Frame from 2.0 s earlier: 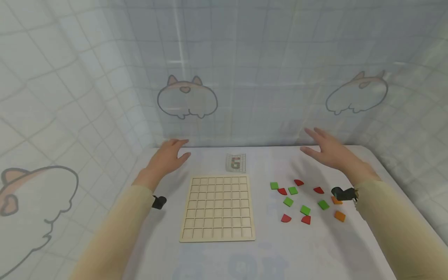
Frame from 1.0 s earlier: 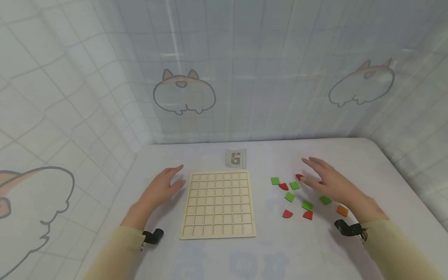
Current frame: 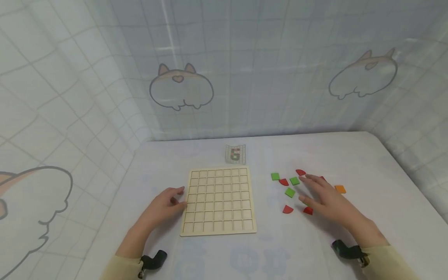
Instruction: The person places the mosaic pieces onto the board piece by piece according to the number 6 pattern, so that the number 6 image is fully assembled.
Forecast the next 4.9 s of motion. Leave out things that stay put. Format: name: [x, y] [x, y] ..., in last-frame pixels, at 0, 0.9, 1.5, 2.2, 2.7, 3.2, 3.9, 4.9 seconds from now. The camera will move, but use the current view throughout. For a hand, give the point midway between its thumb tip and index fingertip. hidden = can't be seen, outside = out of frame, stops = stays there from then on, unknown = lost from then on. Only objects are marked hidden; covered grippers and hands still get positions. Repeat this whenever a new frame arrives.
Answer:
red quarter-circle mosaic piece: [288, 209] [288, 209] [288, 209] [287, 209] [287, 209] [287, 210] [287, 208] [276, 192]
right hand: [295, 190] [290, 203] [284, 211] [282, 214] [280, 214] [279, 215] [281, 214] [270, 198]

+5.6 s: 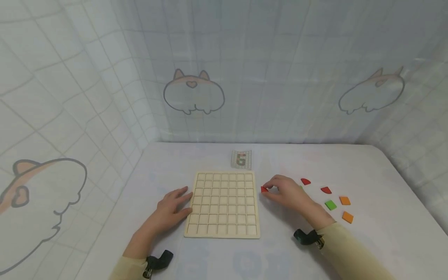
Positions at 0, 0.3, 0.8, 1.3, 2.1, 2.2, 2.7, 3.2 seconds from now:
red quarter-circle mosaic piece: [265, 189] [259, 187] [253, 185] [244, 184] [232, 183] stops
right hand: [257, 194] [252, 193] [246, 190] [237, 189] [224, 188] stops

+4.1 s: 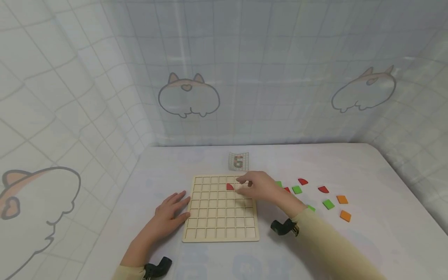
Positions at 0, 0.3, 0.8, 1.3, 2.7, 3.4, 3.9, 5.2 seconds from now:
orange square mosaic piece: [345, 216] [345, 216] hidden hidden [345, 215] [345, 215] [328, 202] [251, 191]
right hand: [231, 188] [252, 189] [286, 194] [312, 198] [341, 219] [341, 218] [322, 206] [244, 195]

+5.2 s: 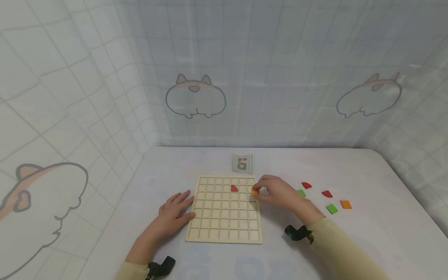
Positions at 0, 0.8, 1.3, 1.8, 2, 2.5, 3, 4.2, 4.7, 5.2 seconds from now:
orange square mosaic piece: [255, 192] [229, 188] stops
right hand: [248, 196] [221, 190] [219, 192] [219, 194] [220, 194] [220, 189] [233, 188] [278, 189] [283, 197] [281, 199]

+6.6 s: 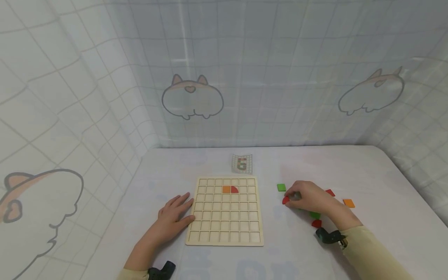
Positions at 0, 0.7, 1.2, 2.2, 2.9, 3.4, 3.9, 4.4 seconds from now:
red quarter-circle mosaic piece: [286, 201] [276, 195] [257, 189] [223, 189] [217, 190] stops
right hand: [281, 204] [272, 199] [252, 193] [218, 193] [212, 195] [212, 195] [213, 196] [217, 192]

